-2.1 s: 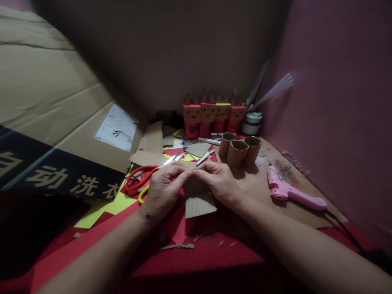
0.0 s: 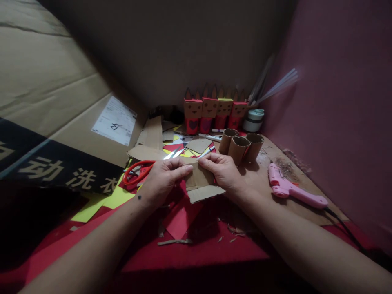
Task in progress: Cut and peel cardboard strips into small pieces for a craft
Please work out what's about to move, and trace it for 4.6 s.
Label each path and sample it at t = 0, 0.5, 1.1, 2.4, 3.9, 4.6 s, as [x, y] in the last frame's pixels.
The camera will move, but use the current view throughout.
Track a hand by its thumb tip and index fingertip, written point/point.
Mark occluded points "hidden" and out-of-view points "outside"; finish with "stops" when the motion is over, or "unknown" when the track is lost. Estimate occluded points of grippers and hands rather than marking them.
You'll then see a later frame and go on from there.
small corrugated cardboard piece: [202, 180] [196, 173] [190, 164] [197, 173] [195, 163] [195, 164]
left hand: [194, 168]/[188, 176] [188, 162]/[184, 170] [185, 159]/[183, 165] [194, 180]/[197, 153] [188, 159]/[192, 154] [197, 177]/[203, 161]
right hand: [197, 161]/[200, 165] [201, 152]/[188, 164] [192, 174]/[188, 159] [202, 182]/[192, 154] [194, 165]/[201, 152] [202, 165]/[200, 146]

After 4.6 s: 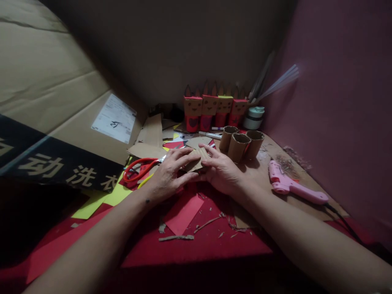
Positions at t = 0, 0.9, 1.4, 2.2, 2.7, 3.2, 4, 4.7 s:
small corrugated cardboard piece: [195, 161] [194, 162] [190, 171] [193, 165] [192, 166] [195, 173] [190, 170] [193, 171]
left hand: [198, 173]/[203, 158] [196, 173]/[194, 141] [188, 160]/[189, 168] [189, 157]/[186, 173] [190, 159]/[192, 163] [192, 160]/[194, 171] [189, 169]/[195, 164] [190, 161]/[187, 168]
right hand: [202, 161]/[200, 143] [197, 169]/[191, 155] [188, 177]/[186, 172] [194, 159]/[190, 167] [191, 166]/[191, 163] [195, 164]/[197, 167] [208, 147]/[189, 169] [192, 173]/[194, 163]

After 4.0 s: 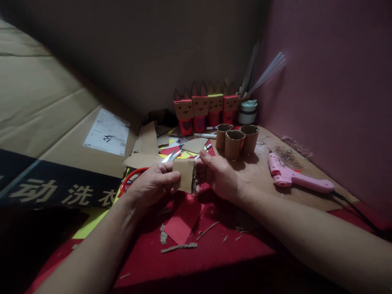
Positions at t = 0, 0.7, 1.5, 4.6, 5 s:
small corrugated cardboard piece: [184, 176] [189, 175] [189, 174] [191, 167] [192, 168]
scissors with red and yellow handles: [148, 170] [148, 170] [148, 170] [166, 185] [167, 185]
left hand: [184, 174]/[191, 168] [184, 165]/[182, 173] [191, 173]/[188, 167] [163, 209]/[167, 189] [161, 212]/[166, 188]
right hand: [199, 149]/[183, 174] [187, 178]/[189, 167] [187, 170]/[189, 173] [193, 162]/[203, 157] [193, 161]/[204, 157]

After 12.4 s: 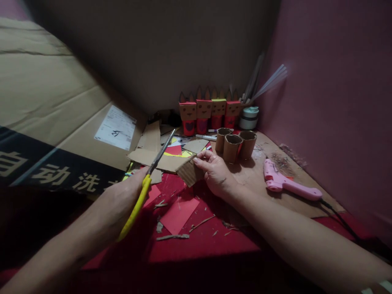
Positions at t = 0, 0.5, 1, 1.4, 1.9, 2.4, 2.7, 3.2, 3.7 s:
small corrugated cardboard piece: [190, 171] [190, 170] [190, 167] [189, 166] [191, 163] [199, 149] stops
scissors with red and yellow handles: hidden [154, 177] [150, 161] [162, 153] [155, 154] [176, 164] [178, 166] [181, 168] [181, 168]
right hand: [193, 160]/[198, 160] [193, 159]/[200, 158] [195, 163]/[201, 151] [192, 165]/[195, 150] [192, 164]/[199, 152] [200, 150]/[210, 144] stops

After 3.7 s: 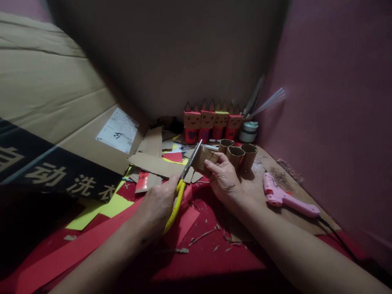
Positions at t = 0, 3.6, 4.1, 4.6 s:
small corrugated cardboard piece: [205, 161] [196, 171] stops
right hand: [204, 162]/[214, 156] [196, 178]/[193, 159] [196, 179]/[193, 161] [196, 177]/[194, 162]

